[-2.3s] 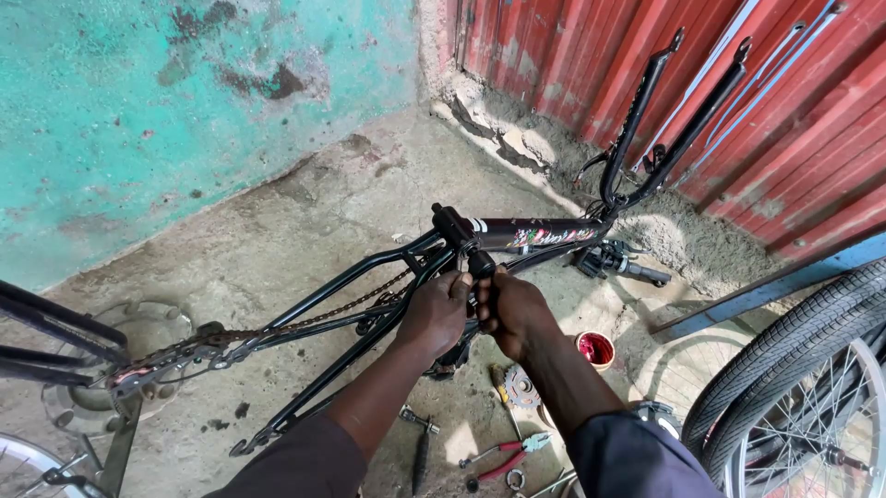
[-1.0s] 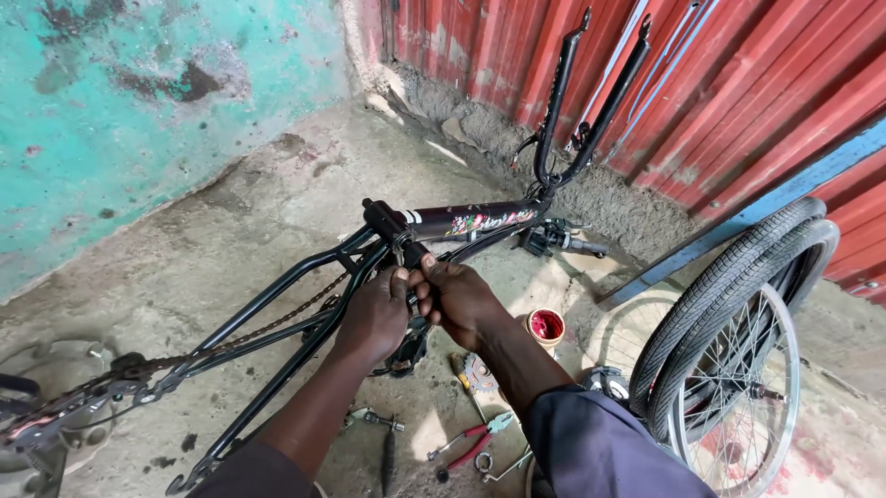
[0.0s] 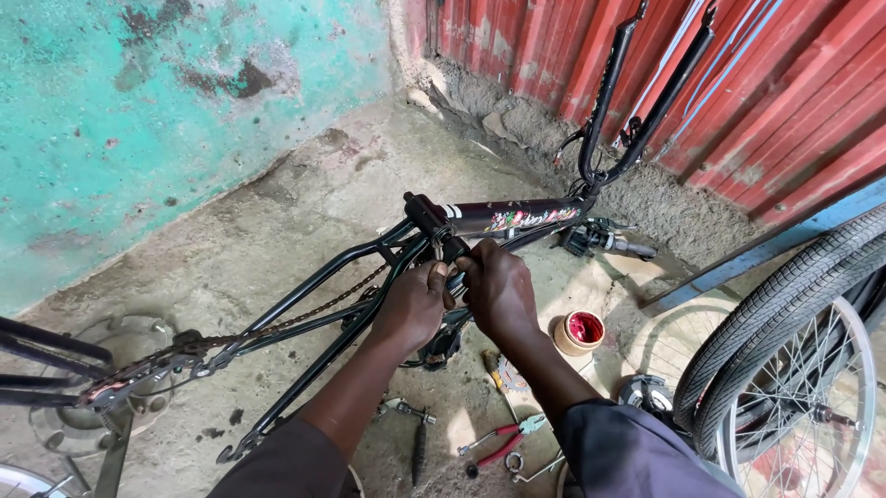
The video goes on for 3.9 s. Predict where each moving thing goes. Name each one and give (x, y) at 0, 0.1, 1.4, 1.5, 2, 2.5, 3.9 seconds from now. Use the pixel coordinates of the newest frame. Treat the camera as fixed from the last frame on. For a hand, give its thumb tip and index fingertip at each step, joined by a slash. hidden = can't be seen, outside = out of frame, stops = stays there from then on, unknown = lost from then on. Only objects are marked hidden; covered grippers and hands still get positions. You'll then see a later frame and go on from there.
left hand: (432, 270)/(449, 272) (432, 270)/(447, 270) (434, 268)/(438, 269) (433, 268)/(436, 268) (432, 266)/(433, 268) (430, 267)/(438, 276) (430, 319)/(418, 308)
right hand: (462, 258)/(476, 271) (462, 259)/(467, 270) (453, 265)/(473, 277) (453, 266)/(472, 279) (460, 262)/(469, 279) (457, 260)/(459, 274) (475, 268)/(492, 260)

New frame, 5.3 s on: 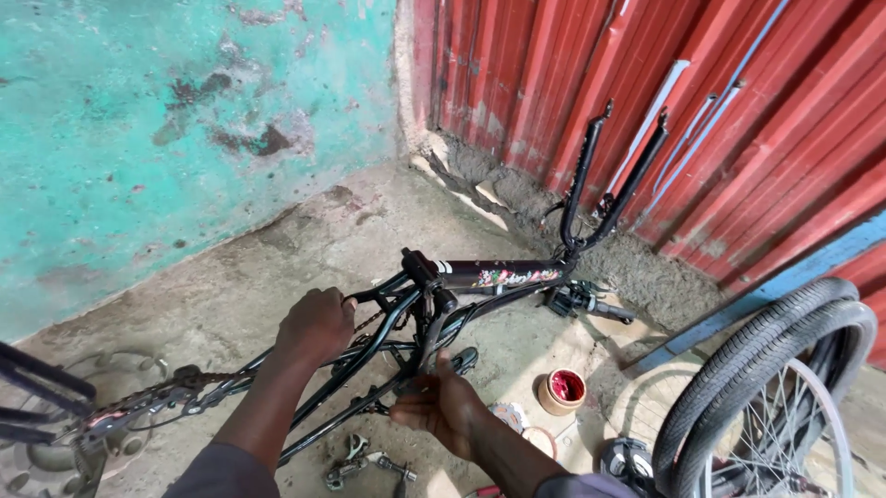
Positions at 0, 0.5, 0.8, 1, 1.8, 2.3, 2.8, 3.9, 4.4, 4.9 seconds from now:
black bicycle frame with floral decal: (450, 271) (447, 271) (451, 270) (445, 273) (445, 273) (444, 287) (453, 275) (404, 273) (405, 279) (391, 293)
black crank arm: (435, 332) (442, 269) (471, 306) (461, 315) (437, 349) (437, 349) (449, 325) (397, 334) stops
left hand: (349, 302)/(336, 312) (342, 303)/(334, 300) (349, 289)/(333, 294) (395, 318)/(355, 291) (369, 326)/(327, 271) (385, 365)/(365, 343) (394, 336)/(388, 335) (348, 324)/(334, 344) (344, 315)/(329, 360) (333, 326)/(321, 376)
right hand: (450, 351)/(408, 385) (479, 294)/(449, 258) (412, 384)/(421, 389) (451, 349)/(451, 357) (476, 373)/(480, 365) (453, 444)/(458, 423) (437, 358)/(456, 344) (447, 400)/(448, 377) (656, 194)/(649, 199) (644, 183)/(643, 189)

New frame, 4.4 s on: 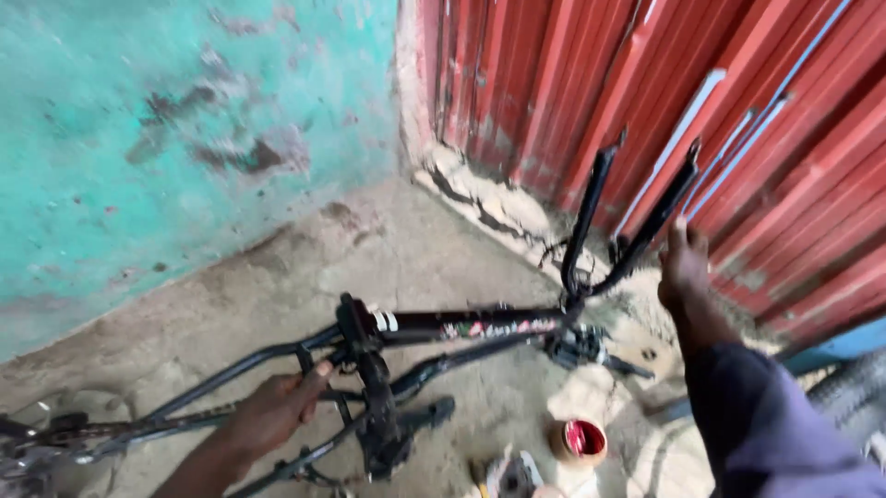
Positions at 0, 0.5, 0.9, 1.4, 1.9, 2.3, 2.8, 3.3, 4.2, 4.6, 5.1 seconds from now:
black crank arm: (379, 398) (379, 398) (379, 398) (379, 398) (365, 399) (372, 371) (337, 386) (350, 399) (369, 391) stops
left hand: (322, 366)/(302, 419) (309, 377)/(293, 437) (320, 349)/(321, 406) (314, 338)/(331, 352) (364, 395)/(329, 405) (388, 401)/(387, 411) (305, 425)/(299, 414) (310, 437)/(306, 439) (390, 410)/(396, 403) (393, 401)/(398, 398) (439, 353)/(439, 348)
right hand: (683, 222)/(673, 225) (669, 209)/(667, 215) (635, 243)/(621, 250) outside outside outside/(420, 492) outside/(417, 496) (323, 494)/(329, 427) (464, 406)/(471, 412) (482, 344)/(485, 333) (473, 352)/(477, 344)

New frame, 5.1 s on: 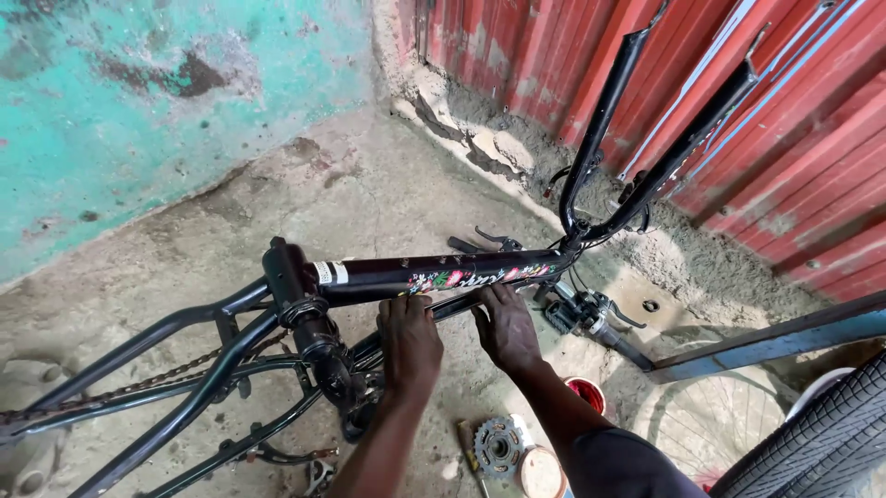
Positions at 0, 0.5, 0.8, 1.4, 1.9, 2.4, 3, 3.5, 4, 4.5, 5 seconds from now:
thin black bicycle cable: (450, 299) (456, 298) (455, 305) (458, 308) (453, 309) (455, 313) (432, 310) (450, 302) (432, 306) (434, 312) (439, 314)
left hand: (430, 313)/(430, 307) (440, 308)/(439, 304) (450, 311)/(440, 309) (450, 315)/(437, 315) (450, 312)/(442, 310) (444, 331)/(435, 310) (367, 475)/(351, 494) (302, 353)/(313, 343) (309, 298)/(308, 289) (296, 296)/(310, 290) (309, 290)/(323, 282)
right hand: (471, 310)/(476, 300) (474, 303)/(472, 291) (467, 305)/(482, 299) (471, 305)/(489, 302) (464, 317)/(479, 316) (466, 321)/(476, 320) (463, 316)/(473, 313) (477, 313)/(490, 313) (465, 313)/(476, 312) (467, 317)/(478, 321) (475, 317)/(485, 323)

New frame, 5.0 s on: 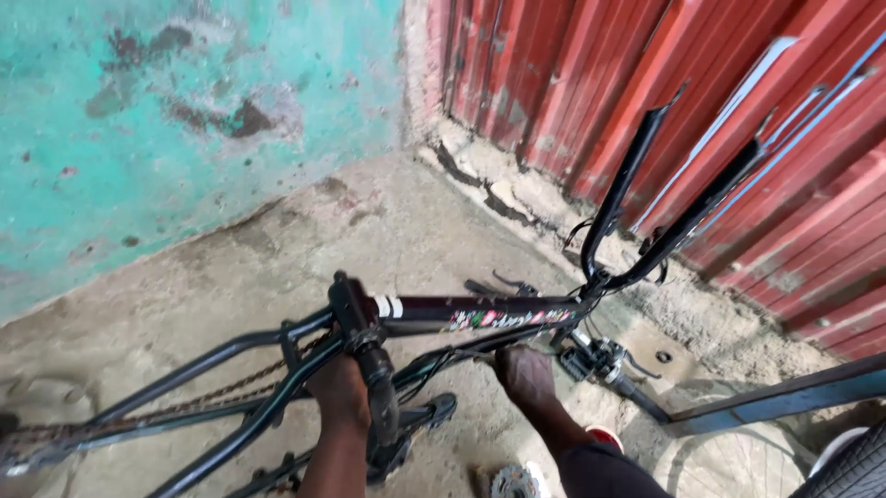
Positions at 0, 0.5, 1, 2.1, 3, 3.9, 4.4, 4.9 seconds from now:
thin black bicycle cable: (464, 356) (438, 368) stops
left hand: (356, 324)/(366, 317) (356, 329)/(366, 324) (359, 329)/(368, 323) (361, 337)/(367, 329) (361, 340)/(365, 331) (355, 340)/(358, 329) (353, 339)/(354, 329) (350, 336)/(350, 327)
right hand: (496, 360)/(505, 367) (475, 384)/(475, 389) (419, 394)/(419, 410) (431, 389)/(407, 427) (422, 382)/(420, 422) (458, 373)/(466, 366) (464, 371)/(462, 370) (406, 414)/(408, 423)

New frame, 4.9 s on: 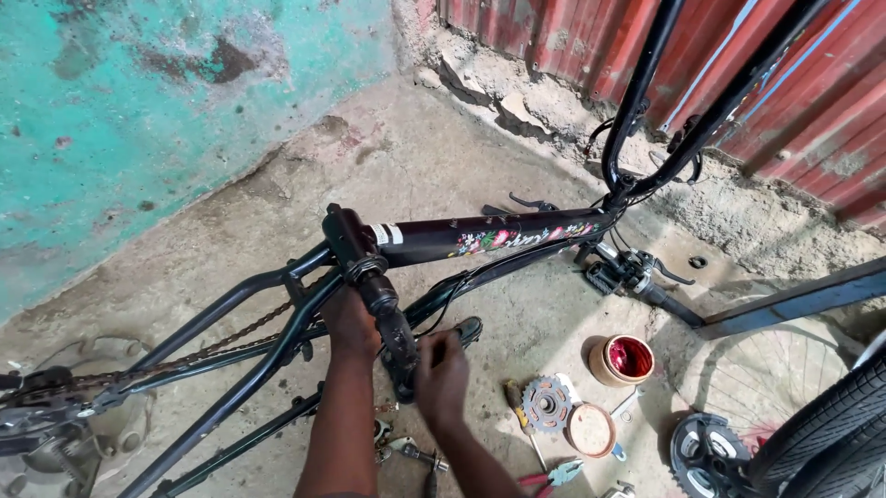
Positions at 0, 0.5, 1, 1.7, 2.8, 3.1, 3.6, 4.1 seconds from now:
left hand: (358, 271)/(359, 263) (343, 272)/(341, 263) (340, 275)/(337, 265) (341, 276)/(338, 264) (342, 277)/(335, 266) (340, 276)/(335, 266) (340, 276)/(331, 266) (337, 277)/(327, 267)
right hand: (423, 341)/(426, 349) (384, 355)/(416, 313) (386, 335)/(417, 342) (400, 352)/(418, 355) (390, 346)/(412, 348) (408, 350)/(419, 354) (401, 352)/(415, 357) (405, 363)/(412, 350)

